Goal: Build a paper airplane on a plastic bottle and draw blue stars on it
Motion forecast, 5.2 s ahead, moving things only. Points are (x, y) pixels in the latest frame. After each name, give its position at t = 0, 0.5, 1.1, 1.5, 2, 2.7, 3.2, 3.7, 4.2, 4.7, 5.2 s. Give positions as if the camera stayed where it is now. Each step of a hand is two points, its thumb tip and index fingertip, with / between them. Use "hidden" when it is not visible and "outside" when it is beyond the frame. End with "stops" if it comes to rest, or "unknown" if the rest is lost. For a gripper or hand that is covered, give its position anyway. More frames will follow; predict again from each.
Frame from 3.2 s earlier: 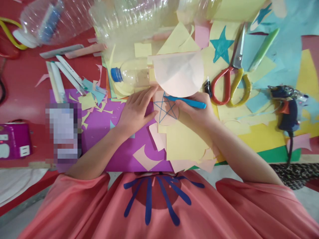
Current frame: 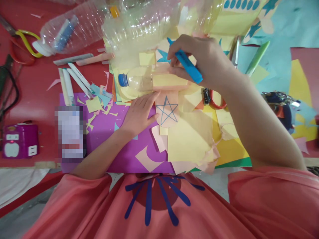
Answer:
blue marker pen: (185, 62) (187, 84) (189, 103) (188, 105) (188, 103) (191, 104) stops

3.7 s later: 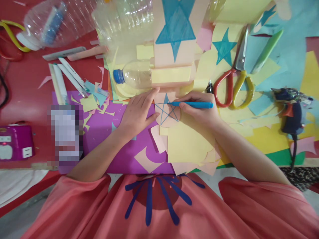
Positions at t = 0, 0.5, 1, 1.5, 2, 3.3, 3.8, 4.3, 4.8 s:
right hand: (176, 104)/(176, 105) (178, 104)/(177, 103) (179, 104)/(177, 103) (180, 103)/(178, 102) (179, 106)/(178, 105) (176, 109)/(177, 112) (177, 106)/(178, 107) (176, 110)/(180, 114) (177, 106)/(178, 108)

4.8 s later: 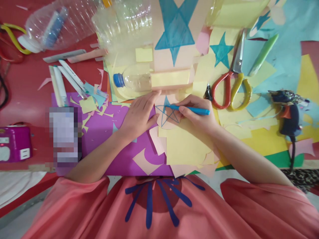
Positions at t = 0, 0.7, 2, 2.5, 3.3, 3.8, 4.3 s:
right hand: (175, 108)/(177, 109) (175, 112)/(178, 114) (179, 107)/(182, 112) (177, 111)/(181, 116) (174, 109)/(177, 109) (171, 115)/(178, 119) (176, 108)/(177, 109)

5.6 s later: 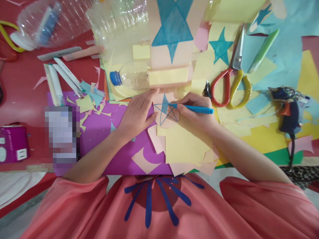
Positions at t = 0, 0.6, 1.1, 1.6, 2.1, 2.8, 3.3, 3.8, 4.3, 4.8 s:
blue marker pen: (191, 108) (191, 114) (193, 108) (191, 113) (194, 108) (197, 108) (193, 113) (195, 109) stops
right hand: (176, 107)/(178, 109) (173, 112)/(179, 118) (177, 106)/(180, 111) (175, 112)/(179, 118) (179, 106)/(184, 112) (178, 106)/(183, 114) (175, 112)/(180, 116) (180, 106)/(183, 112) (179, 109)/(183, 115) (181, 108)/(186, 114)

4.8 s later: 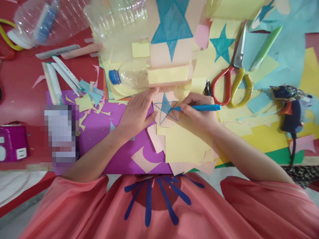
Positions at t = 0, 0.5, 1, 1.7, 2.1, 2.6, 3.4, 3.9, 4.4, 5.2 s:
blue marker pen: (196, 108) (198, 108) (185, 117) (183, 120) (182, 125) (183, 118) (197, 105) (192, 114) (186, 114) (190, 114)
right hand: (181, 107)/(186, 113) (181, 103)/(184, 110) (168, 117)/(170, 115) (168, 121)/(169, 121) (169, 126)/(167, 127) (168, 118)/(170, 118) (196, 97)/(177, 90) (177, 113)/(176, 111) (171, 114)/(174, 114) (173, 116)/(175, 116)

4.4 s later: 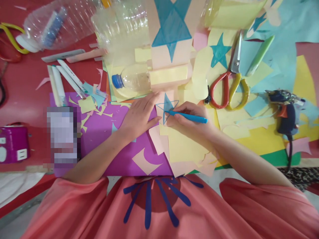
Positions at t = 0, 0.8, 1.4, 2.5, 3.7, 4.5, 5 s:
right hand: (172, 116)/(174, 116) (174, 118)/(176, 118) (172, 122)/(174, 123) (173, 121)/(176, 123) (175, 114)/(175, 116) (174, 116)/(175, 117) (174, 116)/(176, 119)

